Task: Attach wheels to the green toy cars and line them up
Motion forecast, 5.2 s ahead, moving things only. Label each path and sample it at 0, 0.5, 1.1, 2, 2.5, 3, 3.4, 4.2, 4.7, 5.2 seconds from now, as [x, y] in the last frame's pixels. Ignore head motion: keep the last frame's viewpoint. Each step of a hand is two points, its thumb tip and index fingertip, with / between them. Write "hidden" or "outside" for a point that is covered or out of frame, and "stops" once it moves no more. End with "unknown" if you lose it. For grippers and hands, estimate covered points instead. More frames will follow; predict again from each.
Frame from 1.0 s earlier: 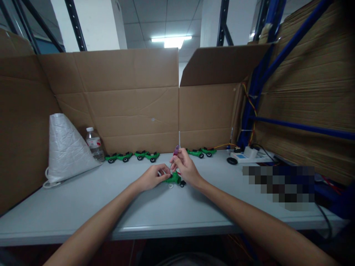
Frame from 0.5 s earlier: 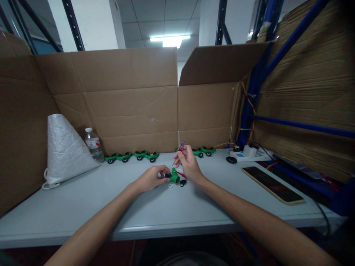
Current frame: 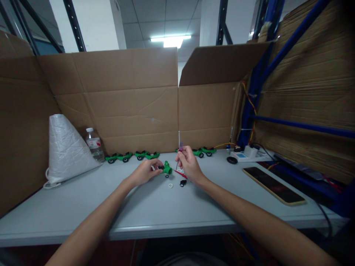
green toy car body: [165, 169] [158, 173] [171, 179] [157, 170] [157, 170] [161, 174] [170, 184] [176, 185] stops
purple-handled screwdriver: [180, 153] [179, 152] [179, 152] [175, 160] [166, 175] [177, 160] [177, 154] [170, 160] stops
left hand: [163, 171]/[162, 168] [156, 175]/[155, 172] [169, 182]/[168, 177] [156, 173]/[154, 170] [155, 174]/[154, 170] [159, 177]/[157, 173] [166, 188]/[166, 182] [173, 187]/[171, 180] [172, 182]/[170, 181] [172, 181]/[170, 181]
right hand: [179, 152]/[179, 153] [178, 154]/[178, 154] [178, 154]/[178, 154] [171, 159]/[174, 161] [165, 177]/[168, 178] [174, 159]/[177, 162] [176, 155]/[177, 157] [170, 164]/[169, 163] stops

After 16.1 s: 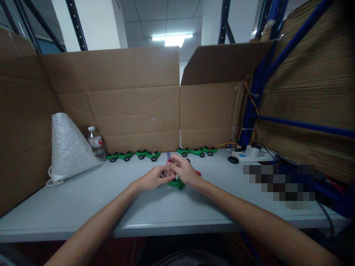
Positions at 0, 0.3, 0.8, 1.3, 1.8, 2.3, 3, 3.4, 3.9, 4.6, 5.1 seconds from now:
right hand: [167, 164]/[169, 166] [167, 164]/[172, 165] [173, 157]/[168, 156] [171, 159]/[169, 161] [170, 160]/[171, 162] [170, 160]/[169, 164] [170, 161]/[169, 165] [168, 163]/[169, 167] [170, 161]/[169, 151] [174, 155]/[167, 155] [172, 157]/[173, 158]

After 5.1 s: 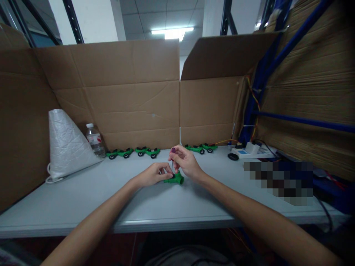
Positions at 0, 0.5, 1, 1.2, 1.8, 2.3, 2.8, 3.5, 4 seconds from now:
purple-handled screwdriver: [173, 154] [174, 155] [171, 155] [170, 155] [172, 156] [170, 156] [174, 155] [179, 151] [184, 151]
left hand: [174, 177]/[170, 177] [174, 177]/[171, 178] [173, 177]/[171, 177] [173, 177]/[171, 178] [173, 177]/[171, 177] [173, 177]/[170, 177] [173, 175]/[172, 177] [164, 170]/[169, 171] [161, 167]/[165, 168]
right hand: [171, 154]/[172, 155] [170, 155]/[175, 157] [170, 155]/[169, 158] [168, 156]/[169, 160] [172, 154]/[168, 158] [168, 157]/[169, 160] [170, 157]/[174, 159] [178, 152]/[175, 148] [184, 154]/[183, 152]

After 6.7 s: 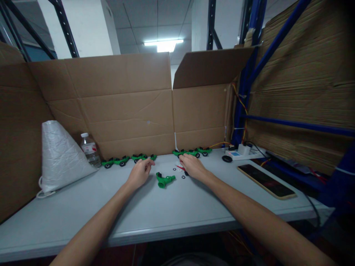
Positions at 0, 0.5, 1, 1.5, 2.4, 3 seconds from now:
left hand: [150, 165]/[154, 166] [151, 166]/[155, 165] [167, 182]/[165, 173] [167, 189]/[165, 175] [163, 186]/[161, 171] [162, 184]/[159, 170]
right hand: [181, 162]/[182, 163] [179, 168]/[178, 169] stops

